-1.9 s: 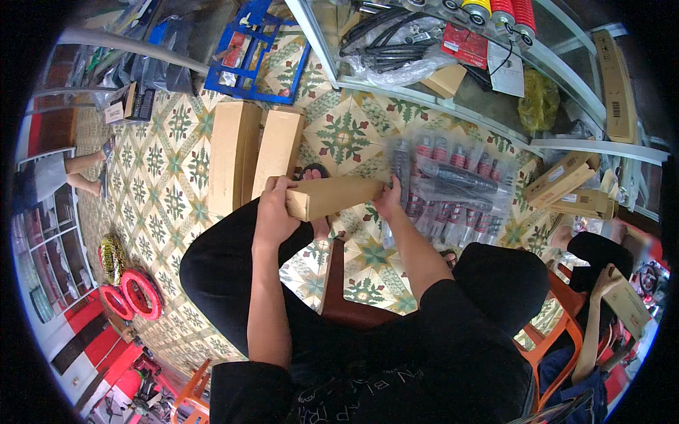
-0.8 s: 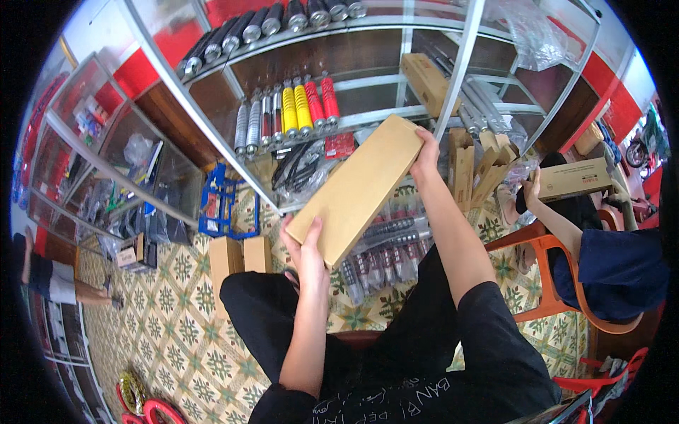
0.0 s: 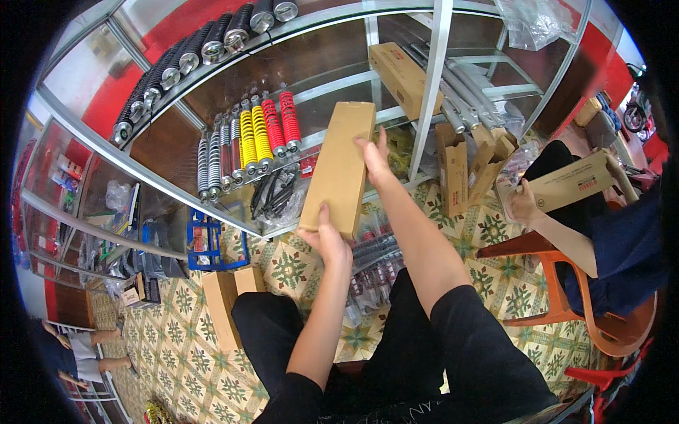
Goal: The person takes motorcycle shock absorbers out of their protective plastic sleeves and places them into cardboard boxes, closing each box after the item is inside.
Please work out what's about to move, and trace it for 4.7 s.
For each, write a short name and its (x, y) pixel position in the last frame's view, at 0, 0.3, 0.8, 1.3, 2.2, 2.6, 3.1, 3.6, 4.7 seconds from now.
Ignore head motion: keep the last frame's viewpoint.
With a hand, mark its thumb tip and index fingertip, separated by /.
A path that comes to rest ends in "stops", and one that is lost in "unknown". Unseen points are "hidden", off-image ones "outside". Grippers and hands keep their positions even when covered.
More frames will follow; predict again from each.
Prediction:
long brown cardboard box: (342, 166) (364, 130) (377, 106) (379, 88) stops
long brown cardboard box with printed end flap: (249, 280) (249, 280) (249, 280) (249, 280) (249, 280) (249, 280) (249, 280) (249, 280) (236, 271)
left hand: (329, 199)/(315, 209) (370, 176)/(344, 173) (385, 156)/(367, 125) (392, 127)/(373, 99) (338, 270)/(332, 261) (336, 291)/(335, 285) (345, 293)/(345, 289) (218, 279)/(213, 277) (250, 310)/(217, 300)
right hand: (362, 138)/(383, 124) (370, 160)/(374, 147) (395, 155)/(393, 147) (434, 170)/(434, 150) (376, 215)/(382, 207) (356, 249)/(353, 244) (362, 263)/(362, 255) (286, 284)/(282, 279) (267, 283)/(267, 272)

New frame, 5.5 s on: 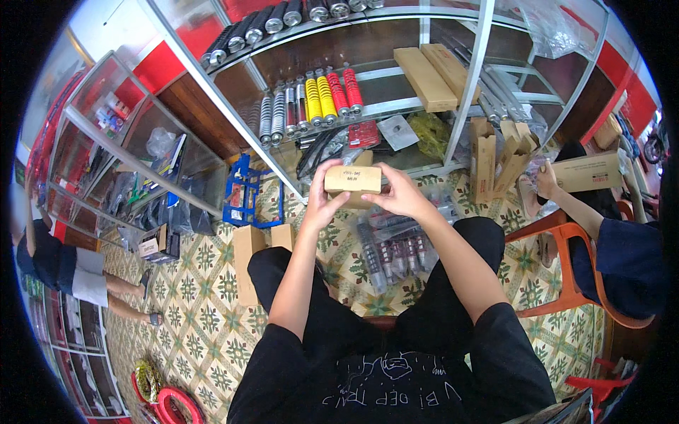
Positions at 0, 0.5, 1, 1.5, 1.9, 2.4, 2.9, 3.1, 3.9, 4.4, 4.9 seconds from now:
long brown cardboard box with printed end flap: (353, 184) (352, 197) (355, 193) (355, 202) (358, 206) (347, 208) (351, 192) (352, 193) (324, 228) (323, 238) (329, 233)
left hand: (350, 197)/(337, 162) (344, 203)/(321, 176) (347, 210)/(322, 173) (347, 213)/(340, 190) (351, 213)/(346, 195) (321, 187)/(313, 189) (327, 197)/(327, 179) (327, 195)/(331, 180) (325, 245)/(304, 205) (325, 255)/(306, 222) (332, 250)/(308, 218)
right hand: (366, 197)/(370, 171) (362, 207)/(370, 178) (363, 201)/(369, 173) (368, 210)/(367, 179) (368, 212)/(365, 183) (360, 220)/(357, 193) (358, 201)/(364, 178) (362, 198)/(367, 180) (342, 212)/(341, 214) (358, 218)/(357, 219) (412, 245)/(413, 226)

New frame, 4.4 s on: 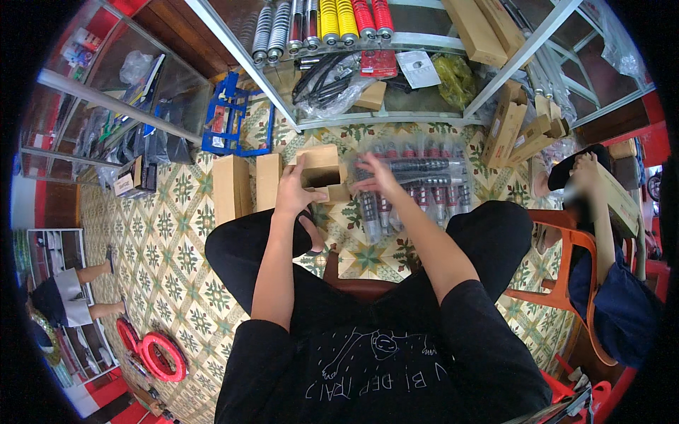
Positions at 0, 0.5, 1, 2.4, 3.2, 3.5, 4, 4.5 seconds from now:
long brown cardboard box with printed end flap: (321, 178) (329, 172) (334, 170) (331, 185) (318, 195) (325, 197) (325, 193) (331, 187)
black shock absorber in plastic sleeve: (419, 180) (419, 180) (415, 165) (281, 156) (282, 174) (265, 193) (264, 202) (301, 198)
left hand: (322, 199)/(303, 157) (332, 194)/(307, 153) (334, 194)/(311, 153) (337, 193)/(318, 158) (316, 184)/(299, 153) (321, 168)/(305, 155) (318, 170)/(309, 161) (325, 182)/(317, 177)
right hand: (365, 159)/(362, 158) (415, 196)/(420, 175) (417, 193)/(416, 180) (313, 154)/(326, 121) (308, 179)/(314, 151) (311, 184)/(314, 161) (331, 192)/(334, 162) (334, 190)/(334, 172)

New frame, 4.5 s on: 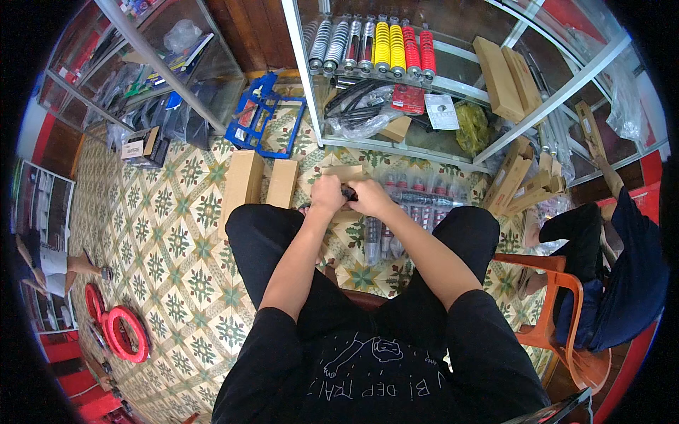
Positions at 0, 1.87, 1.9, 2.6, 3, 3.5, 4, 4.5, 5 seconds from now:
black shock absorber in plastic sleeve: (420, 197) (420, 197) (420, 197) (420, 197) (418, 202) (416, 200) (456, 135) (419, 143) (388, 147)
left hand: (340, 196)/(334, 190) (338, 200)/(336, 195) (338, 200)/(336, 195) (334, 199)/(334, 199) (335, 203)/(335, 200) (340, 199)/(342, 196) (348, 193)/(351, 190) (355, 198)/(355, 193) (350, 197)/(346, 192)
right hand: (349, 204)/(351, 188) (342, 196)/(347, 190) (343, 197)/(347, 190) (419, 200)/(425, 182) (414, 212)/(415, 194) (417, 208)/(415, 193) (445, 150)/(451, 129) (400, 146)/(412, 133) (372, 158)/(380, 147)

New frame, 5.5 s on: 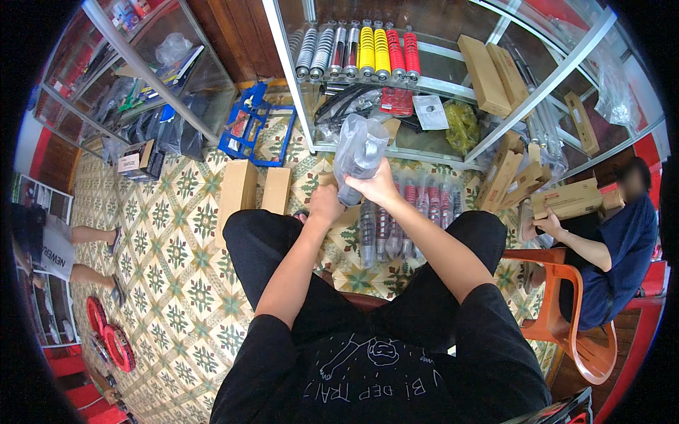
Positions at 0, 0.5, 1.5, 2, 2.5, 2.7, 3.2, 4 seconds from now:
black shock absorber in plastic sleeve: (360, 157) (348, 173) (346, 189) (350, 196) (348, 199) stops
left hand: (341, 204)/(334, 197) (334, 203)/(327, 195) (350, 198)/(349, 184) (348, 203)/(347, 193) (346, 209)/(348, 197) (346, 208)/(349, 196) (347, 206)/(345, 200) (341, 200)/(342, 198)
right hand: (346, 179)/(352, 159) (339, 194)/(343, 175) (341, 211)/(344, 189) (343, 213)/(344, 189) (352, 212)/(347, 186) (353, 209)/(349, 189) (353, 206)/(352, 198) (354, 198)/(350, 197)

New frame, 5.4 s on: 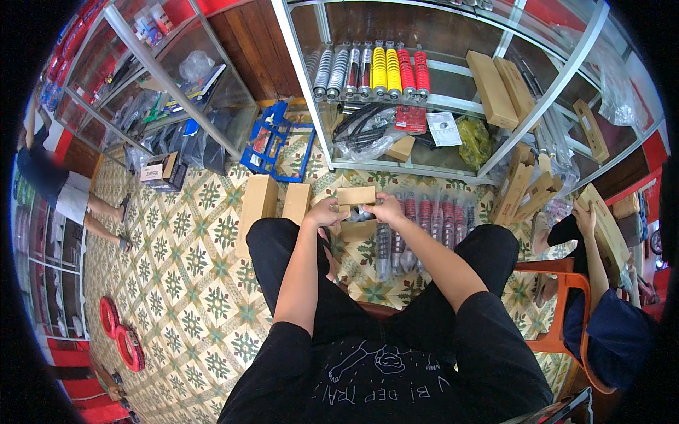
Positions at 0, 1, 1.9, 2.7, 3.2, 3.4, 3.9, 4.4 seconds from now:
left hand: (349, 213)/(346, 205) (354, 213)/(352, 198) (343, 218)/(343, 199) (356, 217)/(356, 216) stops

